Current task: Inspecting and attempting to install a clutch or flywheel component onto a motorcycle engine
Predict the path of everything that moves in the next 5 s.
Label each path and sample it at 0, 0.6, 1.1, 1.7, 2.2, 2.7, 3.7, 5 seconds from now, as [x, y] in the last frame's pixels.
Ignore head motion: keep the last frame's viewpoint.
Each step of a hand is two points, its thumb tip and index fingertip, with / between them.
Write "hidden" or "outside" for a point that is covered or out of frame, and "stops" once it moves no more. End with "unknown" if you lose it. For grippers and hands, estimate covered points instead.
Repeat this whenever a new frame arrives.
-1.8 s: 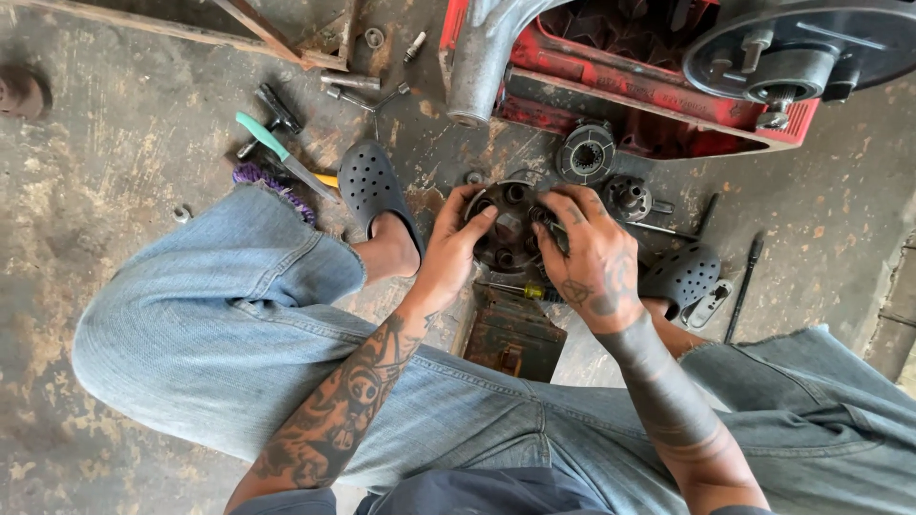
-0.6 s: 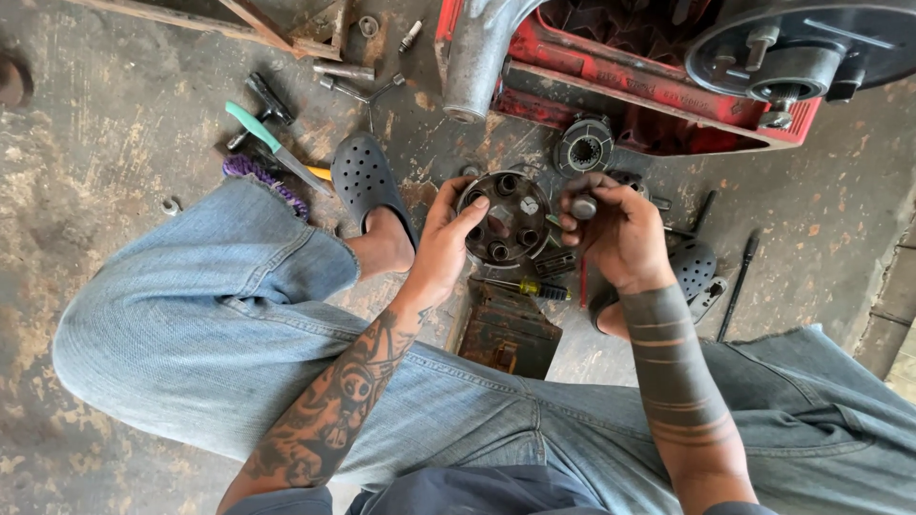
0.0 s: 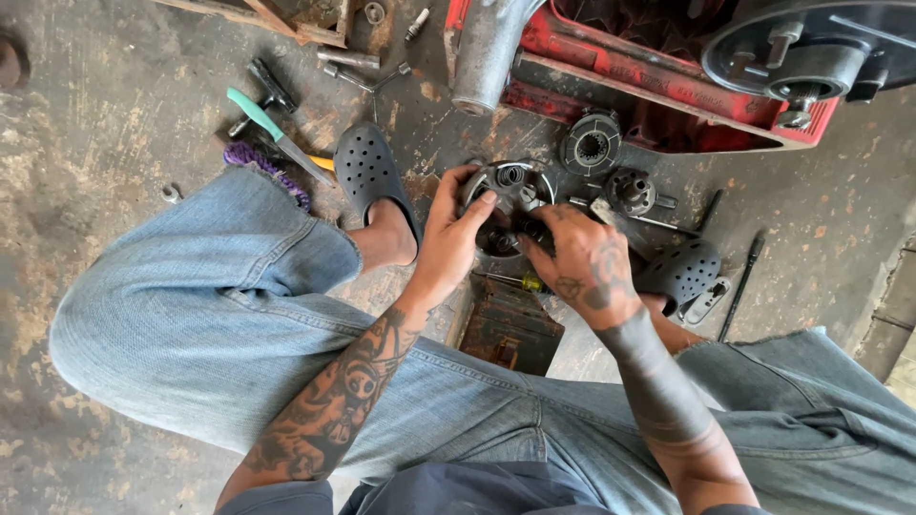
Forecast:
perforated metal clutch basket: [507, 209] [490, 206] [449, 213] [480, 177] [491, 132] [507, 151] [548, 181] [502, 189]
dark round clutch spring plate: [524, 223] [595, 192] [533, 152] [543, 188] stops
left hand: [487, 195]/[481, 169] [479, 192]/[470, 169] [442, 205]/[428, 187] [484, 163]/[467, 146] [501, 141]/[491, 118] [496, 179]/[513, 141] [536, 205]/[551, 204] [487, 164]/[494, 173]
right hand: [527, 242]/[536, 213] [602, 168]/[593, 169] [532, 150]/[527, 133] [588, 171]/[591, 154] [581, 193]/[585, 179] [576, 195]/[578, 180] [567, 171]/[547, 176] [515, 221]/[517, 200]

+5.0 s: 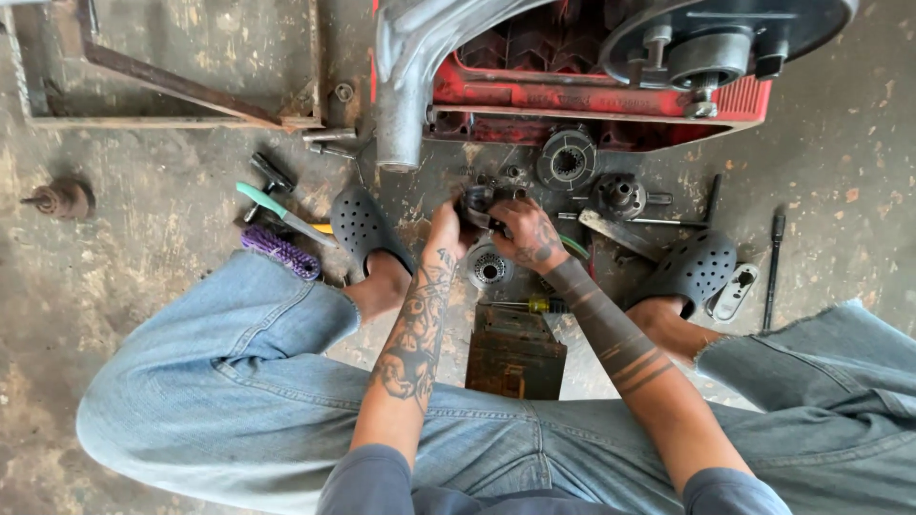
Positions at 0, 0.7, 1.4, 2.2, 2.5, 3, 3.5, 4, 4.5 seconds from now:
perforated metal clutch basket: [481, 206] [489, 205] [488, 206] [532, 193] [551, 201] [552, 203] [568, 188] [570, 186] [577, 187]
left hand: [466, 185]/[477, 191] [466, 213]/[470, 207] [471, 199]/[471, 206] [484, 198]/[474, 197] [463, 168]/[444, 139] [456, 146]/[451, 133] [458, 188]/[448, 163] [460, 186]/[459, 170] [464, 188]/[453, 169]
right hand: [493, 234]/[489, 214] [488, 239]/[478, 233] [496, 231]/[486, 217] [551, 193]/[551, 176] [573, 197]/[571, 181] [574, 203]/[575, 180] [588, 190]/[589, 171] [587, 187]/[589, 170] [595, 189]/[600, 173]

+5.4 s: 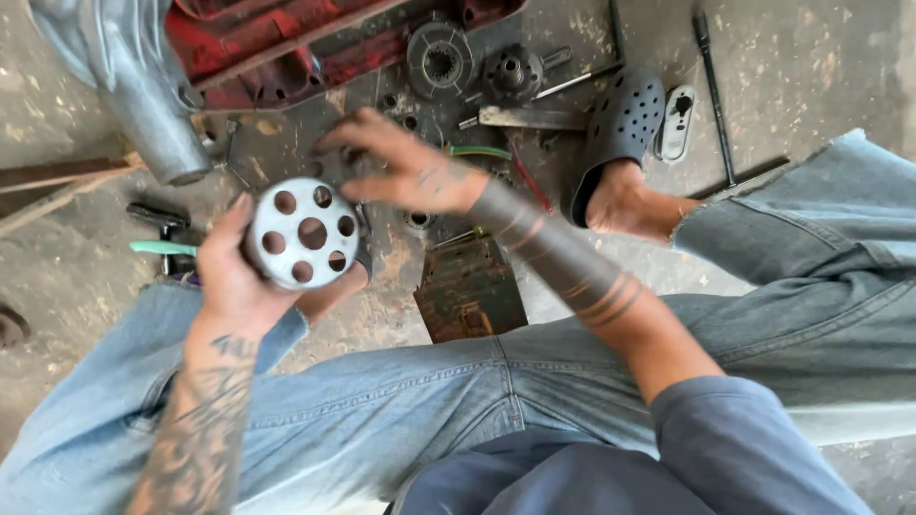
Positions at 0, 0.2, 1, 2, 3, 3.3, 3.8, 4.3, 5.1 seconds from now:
perforated metal clutch basket: [305, 233] [287, 212] [157, 203] [46, 380] [50, 351] [106, 238] [87, 232] [58, 239] [113, 265]
red-handled small brush: [527, 176] [527, 176] [562, 144] [153, 142] [199, 244] [219, 281] [237, 155] [225, 201] [202, 290]
left hand: [247, 168]/[297, 181] [190, 171]/[294, 128] [5, 235]/[81, 109] outside outside outside outside outside outside
right hand: [339, 184]/[319, 147] [469, 133]/[456, 105] [572, 162]/[585, 155] [341, 56]/[350, 36] [308, 142]/[336, 127] [312, 182]/[331, 165] [355, 110]/[376, 75] [355, 103]/[369, 72] [320, 170]/[332, 159]

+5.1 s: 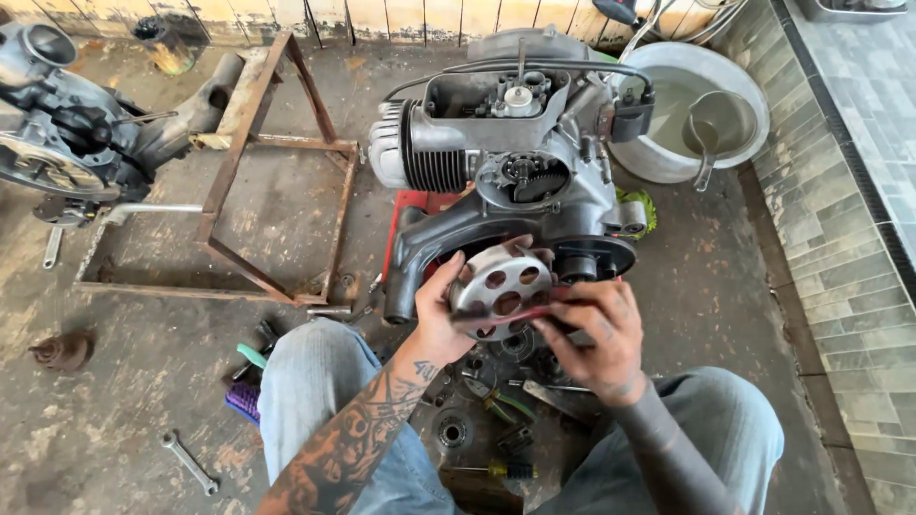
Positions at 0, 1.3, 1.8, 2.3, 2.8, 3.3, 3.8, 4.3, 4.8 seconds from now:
perforated metal clutch basket: [502, 292] [497, 285] [494, 287] [498, 284] [491, 275] [486, 274] [481, 268] [475, 268] [486, 286]
red-handled small brush: [521, 315] [519, 310] [547, 289] [536, 298] [538, 291] [551, 289] [535, 302] [566, 272] [534, 309]
left hand: [459, 246]/[519, 236] [446, 245]/[506, 227] [445, 246]/[503, 228] [454, 241]/[497, 232] [441, 238]/[496, 222] [440, 238]/[492, 219] [431, 237]/[484, 212] [424, 238]/[476, 210] [435, 243]/[497, 219]
right hand: [548, 310]/[563, 307] [542, 311]/[556, 300] [549, 301]/[568, 293] [554, 303]/[572, 296] [542, 304]/[563, 296] [557, 297]/[576, 290] [538, 311]/[556, 299] [565, 293]/[586, 285] [555, 307]/[575, 303]

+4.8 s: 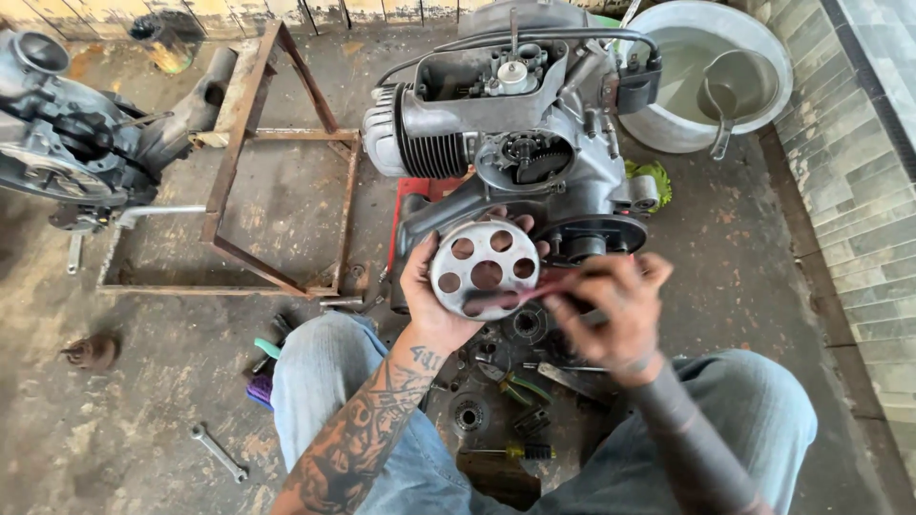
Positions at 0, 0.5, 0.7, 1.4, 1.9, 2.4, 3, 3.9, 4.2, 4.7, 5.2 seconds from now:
perforated metal clutch basket: [485, 270] [493, 274] [497, 275] [490, 272] [487, 268] [482, 266] [478, 262] [485, 264] [463, 265] [473, 269] [488, 279]
red-handled small brush: [537, 292] [525, 298] [570, 254] [502, 307] [561, 252] [550, 271] [546, 274] [547, 278] [608, 232] [571, 259] [590, 239]
left hand: [430, 227]/[494, 200] [454, 225]/[500, 212] [457, 217]/[494, 226] [456, 211]/[491, 214] [451, 210]/[474, 219] [440, 203]/[464, 225] [431, 217]/[473, 211] [434, 215]/[480, 215] [406, 226]/[469, 201] [432, 229]/[468, 231] [471, 284]/[505, 224]
right hand: [558, 290]/[578, 285] [536, 293]/[557, 287] [562, 274]/[582, 270] [512, 314]/[530, 299] [559, 271]/[576, 268] [557, 277]/[577, 270] [557, 282]/[576, 273] [559, 285]/[575, 277] [613, 247]/[631, 247] [567, 270]/[582, 267] [607, 256]/[615, 254]

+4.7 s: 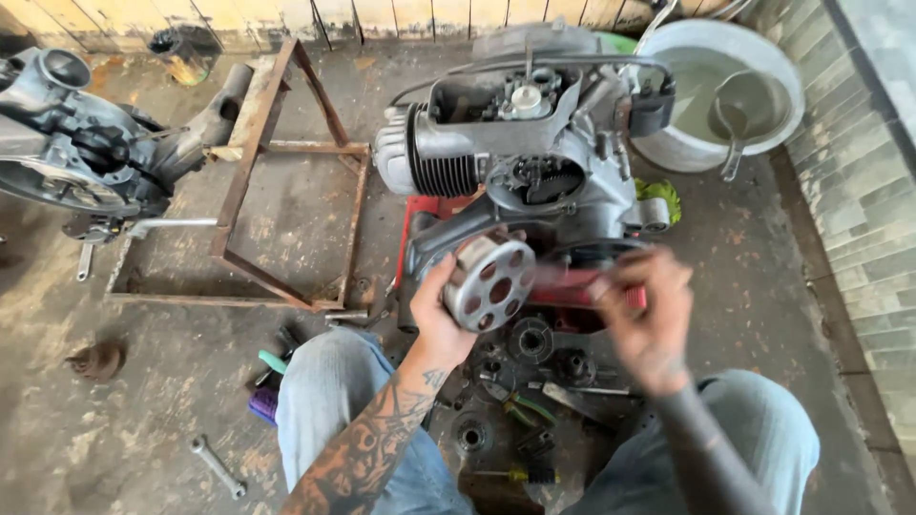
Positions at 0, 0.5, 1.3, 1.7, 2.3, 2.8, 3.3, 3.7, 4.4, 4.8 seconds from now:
perforated metal clutch basket: [491, 283] [506, 294] [518, 295] [510, 283] [503, 282] [517, 283] [529, 301] [550, 314] stops
red-handled small brush: [587, 278] [607, 259] [581, 291] [539, 300] [545, 308] [562, 332] [558, 339] [624, 284] [593, 318] [568, 322]
left hand: [453, 241]/[488, 245] [490, 299]/[525, 240] [537, 330]/[523, 259] [480, 259]/[512, 228] [459, 247]/[512, 224] [468, 234]/[514, 237] [492, 247]/[522, 266] [518, 261]/[539, 278] [516, 265]/[546, 286] [520, 262]/[561, 280]
right hand: [583, 288]/[598, 286] [623, 276]/[631, 274] [600, 290]/[591, 296] [569, 294]/[570, 284] [564, 308]/[589, 297] [583, 300]/[609, 300] [594, 284]/[618, 312] [660, 240]/[668, 283] [623, 252]/[630, 293] [602, 270]/[614, 288]

